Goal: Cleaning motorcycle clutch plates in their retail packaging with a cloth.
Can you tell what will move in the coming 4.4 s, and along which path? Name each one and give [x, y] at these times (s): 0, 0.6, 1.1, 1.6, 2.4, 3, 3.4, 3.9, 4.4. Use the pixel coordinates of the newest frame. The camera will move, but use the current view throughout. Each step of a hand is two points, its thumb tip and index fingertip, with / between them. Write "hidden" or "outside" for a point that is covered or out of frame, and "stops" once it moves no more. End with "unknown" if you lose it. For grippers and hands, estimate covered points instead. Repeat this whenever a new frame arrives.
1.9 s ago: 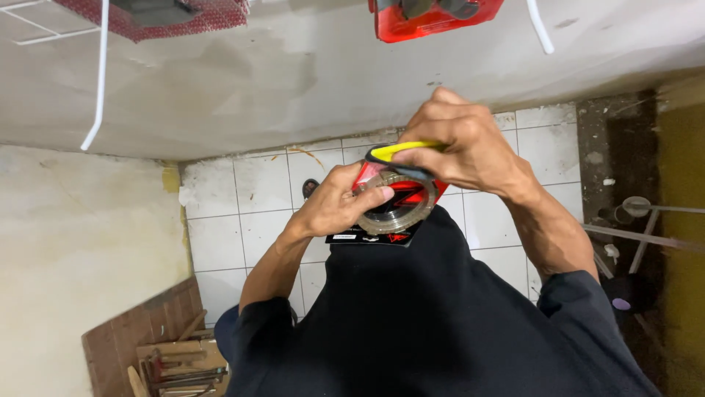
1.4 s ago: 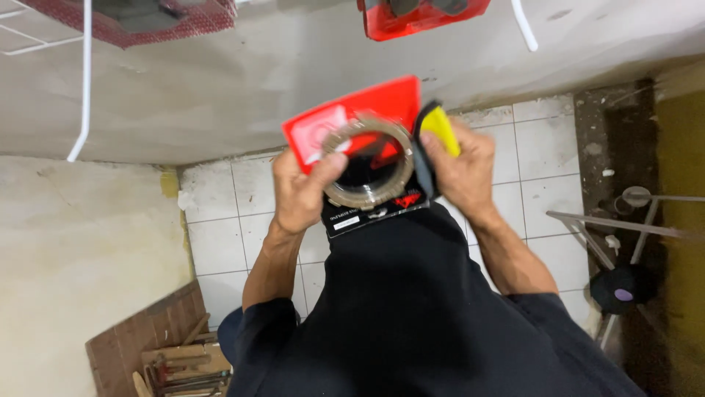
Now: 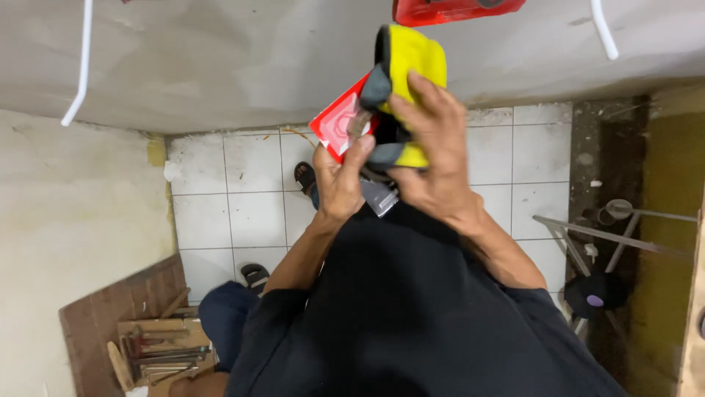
clutch plates in red and black packaging: [372, 141] [386, 121] stops
yellow and gray cloth: [405, 88] [403, 130] [404, 121] [405, 120] [388, 162] [410, 134] [403, 127] [401, 140] [406, 118]
left hand: [365, 144]/[366, 129] [373, 136]/[371, 124] [374, 130]/[377, 124] [368, 133]/[371, 124] stops
right hand: [392, 162]/[400, 105] [394, 146]/[385, 112] [403, 139]/[385, 113] [399, 158]/[390, 122] [385, 157]/[378, 137] [398, 162]/[400, 130] [392, 144]/[391, 115] [392, 156]/[390, 130] [395, 147]/[380, 131]

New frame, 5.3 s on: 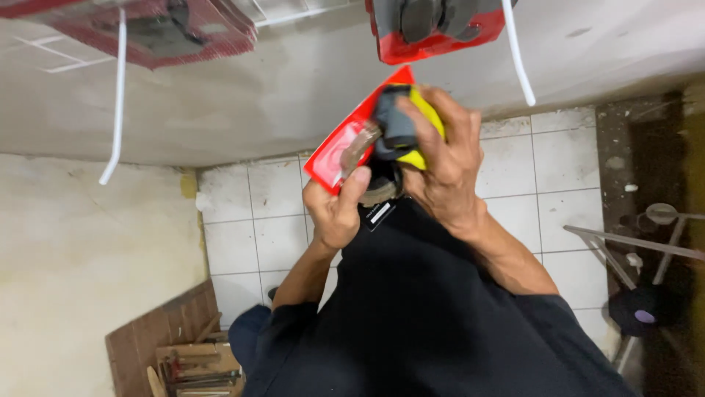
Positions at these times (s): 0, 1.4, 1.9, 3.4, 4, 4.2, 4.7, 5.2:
clutch plates in red and black packaging: [372, 152] [387, 148] [382, 166] [328, 133] [329, 126] [333, 122] [330, 115] [368, 123]
yellow and gray cloth: [408, 126] [435, 188] [458, 127] [397, 164] [395, 136] [425, 130] [377, 184] [389, 121]
left hand: [361, 176]/[356, 149] [353, 209]/[349, 162] [363, 190]/[360, 155] [316, 175]/[285, 150] [313, 166]/[291, 142] [308, 162]/[291, 137] [312, 164]/[284, 141] [353, 175]/[345, 150]
right hand: [391, 145]/[400, 108] [421, 174]/[420, 159] [440, 145]/[459, 137] [382, 188]/[388, 178] [375, 168]/[384, 152] [401, 157]/[410, 149] [380, 206]/[378, 197] [370, 166]/[361, 144]

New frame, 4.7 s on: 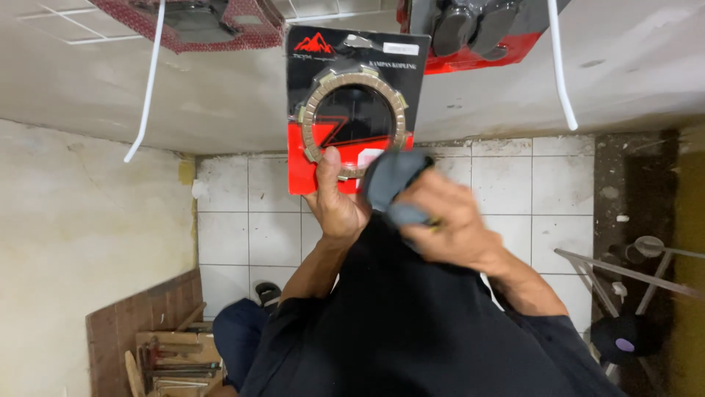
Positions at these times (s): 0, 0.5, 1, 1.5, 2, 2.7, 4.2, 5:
clutch plates in red and black packaging: [355, 115] [394, 125] [389, 131] [391, 128] [377, 148] [386, 181] [360, 150] [353, 136]
yellow and gray cloth: [397, 187] [417, 126] [429, 117] [408, 142] [517, 165] [423, 126] [446, 136] [439, 153]
left hand: [332, 161]/[306, 137] [374, 176]/[368, 151] [366, 173]/[363, 149] [366, 166]/[372, 152] [323, 154]/[345, 125] [395, 186]/[387, 186] [320, 174]/[315, 154] [319, 162]/[307, 142]
right hand: [397, 210]/[397, 200] [393, 168]/[386, 146] [420, 167]/[403, 142] [395, 183]/[398, 173] [536, 184]/[523, 169] [408, 168]/[405, 158] [415, 170]/[405, 154] [430, 164]/[424, 152]

